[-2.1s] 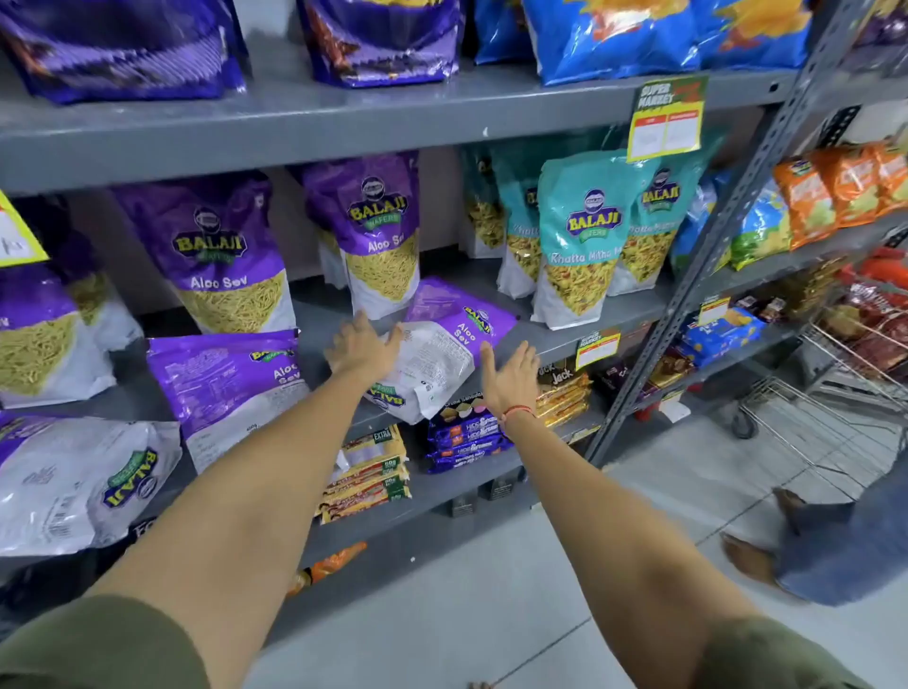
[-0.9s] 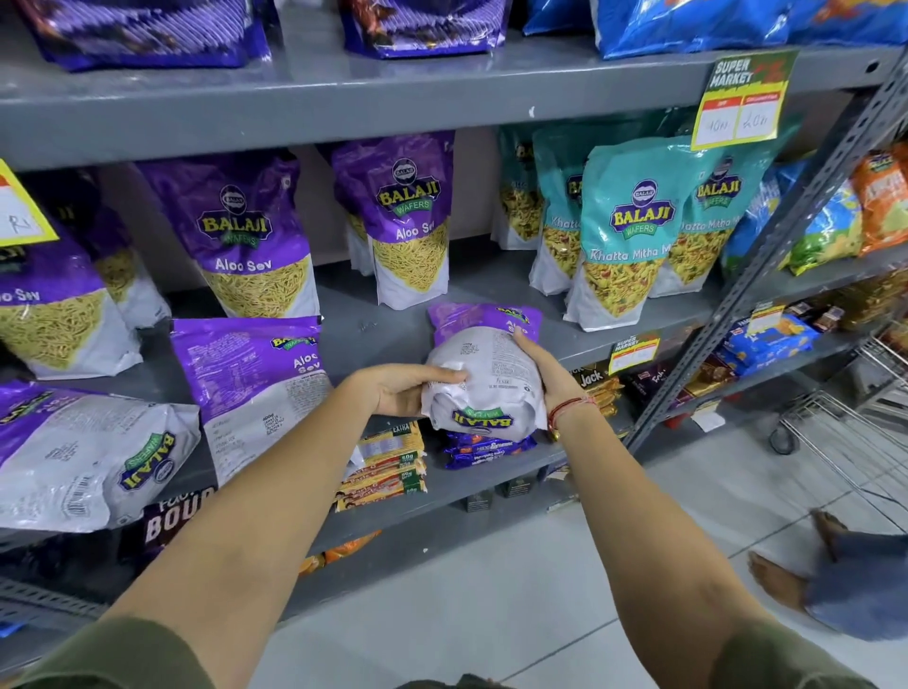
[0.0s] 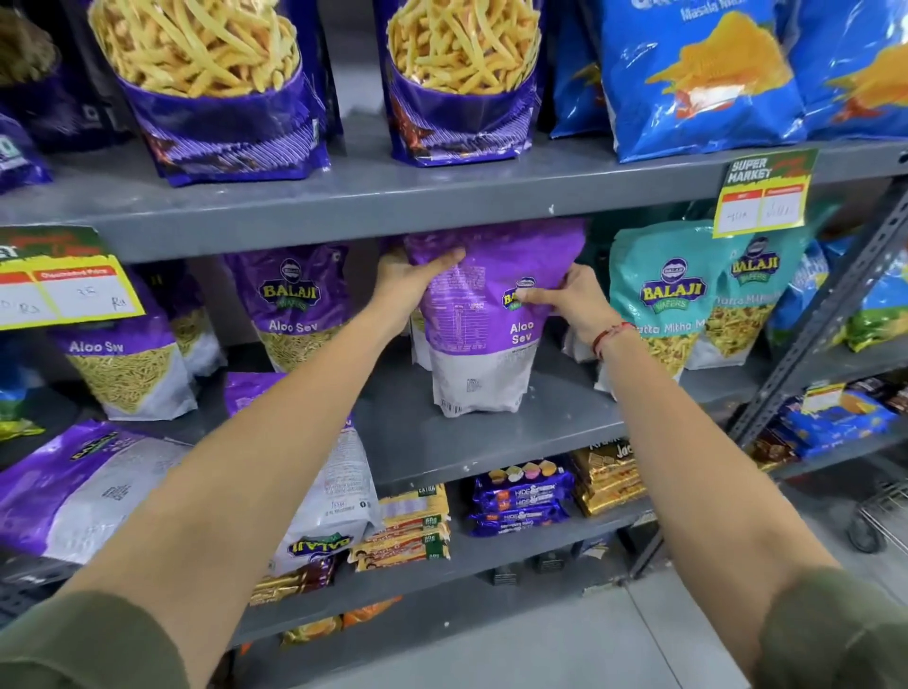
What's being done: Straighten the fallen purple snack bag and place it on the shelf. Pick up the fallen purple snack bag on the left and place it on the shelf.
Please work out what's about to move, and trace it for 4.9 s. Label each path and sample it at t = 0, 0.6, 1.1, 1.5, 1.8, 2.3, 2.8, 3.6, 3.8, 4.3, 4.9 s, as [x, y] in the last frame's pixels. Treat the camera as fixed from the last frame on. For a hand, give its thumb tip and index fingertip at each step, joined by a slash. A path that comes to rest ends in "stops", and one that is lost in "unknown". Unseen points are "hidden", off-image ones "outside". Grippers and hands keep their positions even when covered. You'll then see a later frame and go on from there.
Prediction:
purple Aloo Sev snack bag: [488, 315] [466, 318] [454, 341] [461, 325] [462, 321] [482, 329] stops
purple Aloo Sev snack bag: [319, 476] [319, 476] [319, 476] [319, 476] [319, 476] [319, 476] [319, 476] [302, 504] [314, 513] [276, 392] [305, 379]
left hand: [464, 254]/[447, 246] [482, 421]/[455, 389] [504, 408]/[445, 385] [435, 401]/[423, 375] [457, 395]/[416, 368] [474, 399]/[433, 370] [380, 402]/[362, 389] [306, 486]/[314, 482] [322, 545]/[327, 520] [242, 377]/[246, 367] [343, 471]/[330, 453]
right hand: [514, 302]/[522, 278] [503, 324]/[497, 327] [499, 365]/[474, 378] [487, 369]/[518, 332] [474, 388]/[485, 360] [494, 394]/[499, 363] [476, 432]/[490, 437] [329, 422]/[320, 459] [336, 429]/[333, 455] [308, 377]/[319, 352] [334, 374]/[346, 365]

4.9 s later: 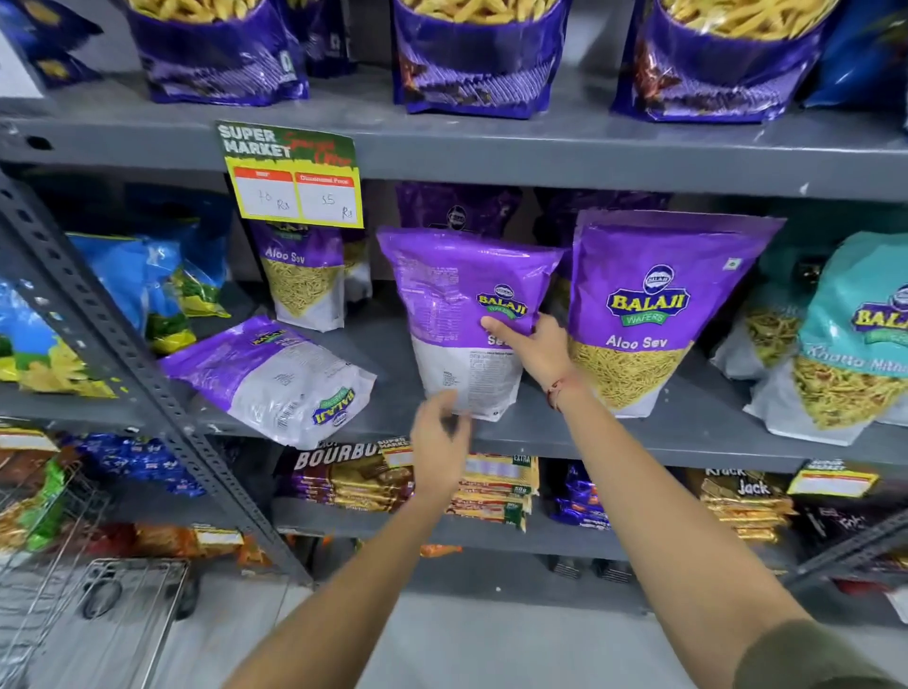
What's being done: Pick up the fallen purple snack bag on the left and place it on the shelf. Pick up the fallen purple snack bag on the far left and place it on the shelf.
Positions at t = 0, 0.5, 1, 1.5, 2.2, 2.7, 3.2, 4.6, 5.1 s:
purple Aloo Sev snack bag: [467, 320] [462, 312] [470, 300] [467, 304] [474, 302] stops
purple Aloo Sev snack bag: [272, 381] [272, 381] [272, 381] [272, 381] [269, 379] [278, 389] [272, 357] [264, 303] [257, 287]
left hand: [468, 416]/[459, 397] [478, 392]/[455, 369] [438, 387]/[422, 363] [434, 393]/[418, 369] [284, 386]/[227, 406] [287, 396]/[296, 403] [244, 395]/[255, 397] [311, 373]/[271, 366] [254, 374]/[233, 352]
right hand: [483, 323]/[493, 318] [465, 379]/[480, 349] [477, 383]/[496, 345] [468, 389]/[496, 354] [344, 371]/[368, 358] [305, 342]/[326, 380] [286, 381]/[288, 366] [279, 338]/[293, 344] [291, 361]/[325, 318]

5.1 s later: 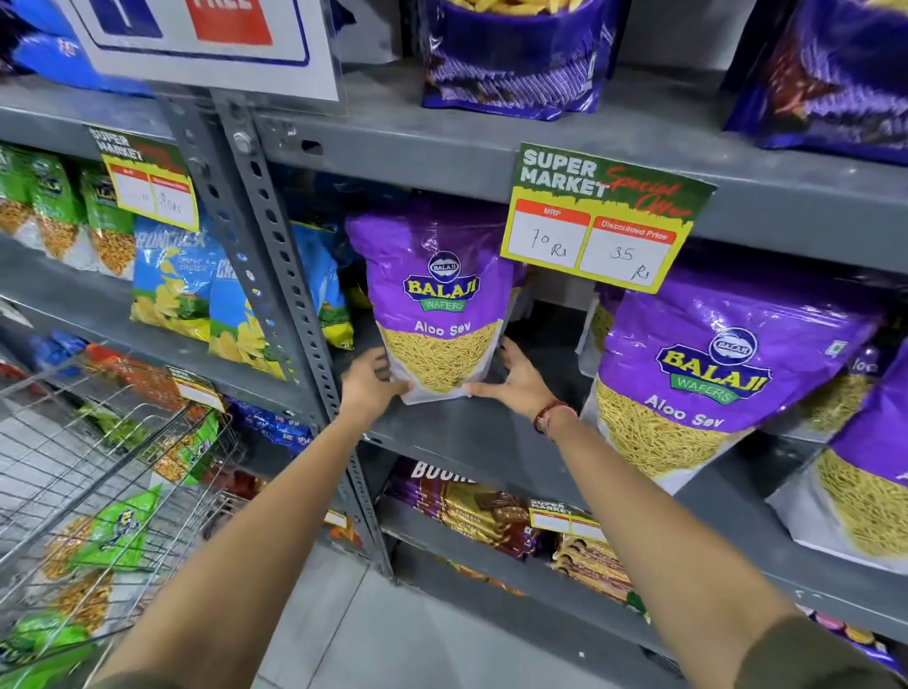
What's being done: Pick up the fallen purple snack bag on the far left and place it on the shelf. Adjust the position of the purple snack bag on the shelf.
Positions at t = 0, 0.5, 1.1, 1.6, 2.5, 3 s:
purple Aloo Sev snack bag: [709, 381] [709, 381] [709, 381] [709, 381] [669, 368] [659, 366]
left hand: [413, 390]/[394, 360] [420, 402]/[408, 363] [422, 411]/[412, 389] [417, 416]/[410, 410] [610, 452]/[580, 403] [823, 526]/[785, 463]
right hand: [456, 387]/[489, 342] [456, 401]/[474, 380] [460, 421]/[477, 403] [484, 432]/[505, 407] [643, 459]/[684, 436] outside

